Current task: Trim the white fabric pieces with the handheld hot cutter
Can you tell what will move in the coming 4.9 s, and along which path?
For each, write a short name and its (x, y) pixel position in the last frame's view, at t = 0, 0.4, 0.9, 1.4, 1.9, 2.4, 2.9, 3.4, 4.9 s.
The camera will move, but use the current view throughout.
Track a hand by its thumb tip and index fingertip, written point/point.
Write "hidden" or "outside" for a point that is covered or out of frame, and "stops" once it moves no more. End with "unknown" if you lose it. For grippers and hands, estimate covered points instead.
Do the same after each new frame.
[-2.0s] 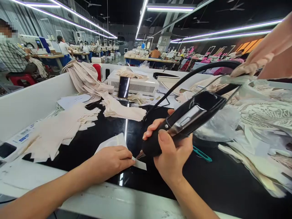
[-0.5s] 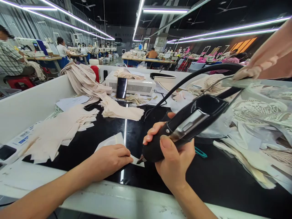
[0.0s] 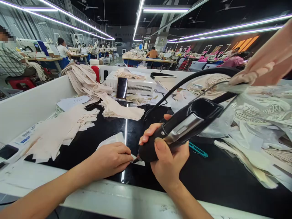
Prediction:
black handheld hot cutter: (182, 128) (185, 127) (183, 128) (183, 128) (185, 128) (187, 128) (181, 127) (192, 129) (175, 112)
white fabric piece: (116, 140) (116, 140) (116, 140) (116, 140) (115, 140) (115, 140) (115, 140) (115, 140) (123, 165)
left hand: (130, 160)/(132, 161) (131, 161)/(131, 161) (131, 159)/(131, 161) (131, 159)/(131, 161) (131, 160)/(132, 160) (130, 160)/(134, 159) (129, 160)/(133, 159) (128, 159)/(130, 160) (122, 157)/(119, 162)
right hand: (149, 133)/(162, 128) (151, 133)/(163, 128) (149, 133)/(163, 127) (150, 133)/(163, 129) (150, 134)/(163, 129) (151, 133)/(165, 129) (150, 132)/(163, 127) (157, 133)/(171, 126) (156, 113)/(163, 114)

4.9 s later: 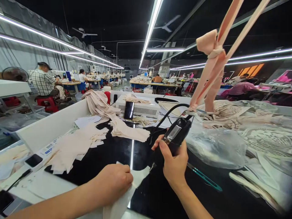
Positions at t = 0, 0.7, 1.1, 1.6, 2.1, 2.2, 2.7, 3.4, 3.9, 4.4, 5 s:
black handheld hot cutter: (173, 137) (175, 141) (174, 136) (167, 138) (165, 139) (167, 139) (166, 139) (165, 138) (166, 137) (166, 139) (167, 144)
white fabric piece: (128, 192) (129, 200) (128, 204) (124, 201) stops
left hand: (127, 181)/(124, 187) (132, 182)/(132, 178) (138, 190)/(142, 172) (133, 192)/(137, 172) (132, 191)/(135, 173) (132, 191)/(135, 173) (133, 191)/(135, 174) (132, 190)/(135, 175) (133, 191)/(137, 176) (132, 191)/(137, 176) (130, 188)/(136, 175)
right hand: (158, 136)/(165, 138) (159, 139)/(165, 141) (155, 139)/(163, 141) (150, 141)/(158, 138) (149, 141)/(157, 139) (149, 141)/(158, 139) (149, 141)/(157, 138) (147, 141)/(156, 139) (148, 140)/(157, 138) (149, 141)/(155, 141) (149, 147)/(154, 143)

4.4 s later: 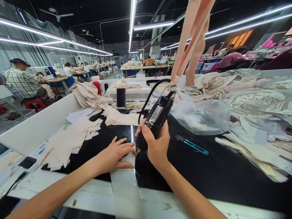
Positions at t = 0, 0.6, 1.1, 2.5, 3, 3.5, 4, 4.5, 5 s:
black handheld hot cutter: (156, 117) (157, 122) (157, 123) (156, 123) (160, 123) (157, 123) (160, 123) (159, 123) (157, 124)
white fabric piece: (124, 179) (124, 179) (123, 179) (123, 180) (122, 180) (122, 181) (121, 181) (121, 186) (121, 163)
left hand: (132, 170)/(135, 156) (130, 168)/(134, 156) (131, 169)/(136, 155) (130, 169)/(135, 156) (129, 170)/(134, 156) (129, 170)/(135, 156) (128, 168)/(133, 153) (117, 169)/(124, 170) (116, 153)/(126, 154)
right hand: (139, 123)/(146, 121) (140, 128)/(145, 124) (139, 130)/(145, 125) (140, 129)/(144, 126) (142, 128)/(148, 125) (139, 129)/(146, 126) (143, 129)/(149, 124) (142, 127)/(149, 127) (140, 126)/(146, 126)

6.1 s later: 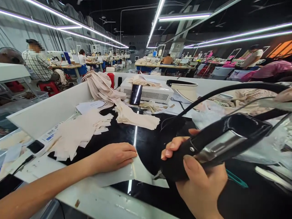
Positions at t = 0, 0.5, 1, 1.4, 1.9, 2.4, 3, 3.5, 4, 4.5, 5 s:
black handheld hot cutter: (214, 146) (188, 121) (173, 118) (171, 118) (177, 123) (186, 127) (182, 127) (184, 129) (223, 150) (222, 146) (205, 140)
white fabric piece: (128, 173) (129, 173) (127, 173) (127, 173) (127, 172) (130, 175) (130, 176) (130, 176) (115, 159) (114, 161) (112, 159)
left hand: (134, 160)/(138, 157) (133, 159)/(137, 160) (132, 160)/(137, 160) (132, 159)/(136, 159) (131, 160)/(136, 160) (136, 168)/(138, 167) (133, 169)/(136, 170) (132, 169)/(135, 169) (144, 177)/(144, 180) (137, 181)/(142, 185) (136, 180)/(143, 185)
right hand: (181, 146)/(189, 133) (161, 121)/(169, 120) (149, 118)/(157, 116) (149, 119)/(156, 118) (151, 124)/(160, 123) (159, 129)/(168, 126) (154, 130)/(163, 130) (158, 132)/(165, 131) (187, 154)/(196, 140) (184, 148)/(195, 136) (168, 142)/(178, 134)

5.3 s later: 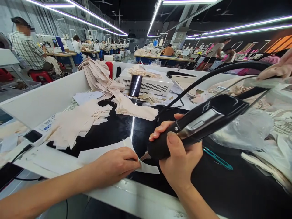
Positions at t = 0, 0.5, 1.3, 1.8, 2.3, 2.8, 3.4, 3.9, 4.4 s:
black handheld hot cutter: (197, 126) (190, 122) (215, 107) stops
white fabric piece: (112, 148) (111, 147) (129, 154) (138, 109) (134, 110) (133, 108) (135, 111) stops
white fabric piece: hidden hidden hidden hidden hidden (86, 117) (90, 118) (105, 158) (90, 195)
left hand: (136, 167)/(140, 170) (134, 166)/(140, 169) (135, 142)/(134, 145) (134, 96)/(133, 94) (129, 102)/(126, 99) (94, 105)/(92, 102) (99, 107)/(100, 111) (114, 145)/(110, 144) (101, 181)/(110, 162)
right hand: (164, 126)/(175, 118) (157, 123)/(169, 115) unknown

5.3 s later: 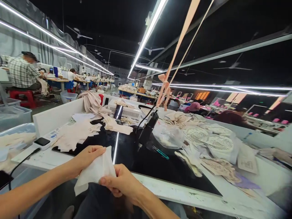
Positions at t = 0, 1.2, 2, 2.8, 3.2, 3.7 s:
black handheld hot cutter: (148, 128) (148, 128) (148, 128) (148, 128) (149, 123) (142, 129)
white fabric piece: (97, 170) (107, 151) (113, 153) (114, 149) stops
left hand: (111, 147)/(99, 157) (118, 141)/(109, 146) (115, 164)/(117, 161) (119, 165)/(119, 163) (121, 164)/(119, 168) (120, 163)/(119, 167)
right hand: (96, 184)/(108, 182) (111, 162)/(111, 163) (128, 147)/(117, 142) (148, 129)/(161, 120) (138, 126)/(145, 124) (134, 131)/(139, 129)

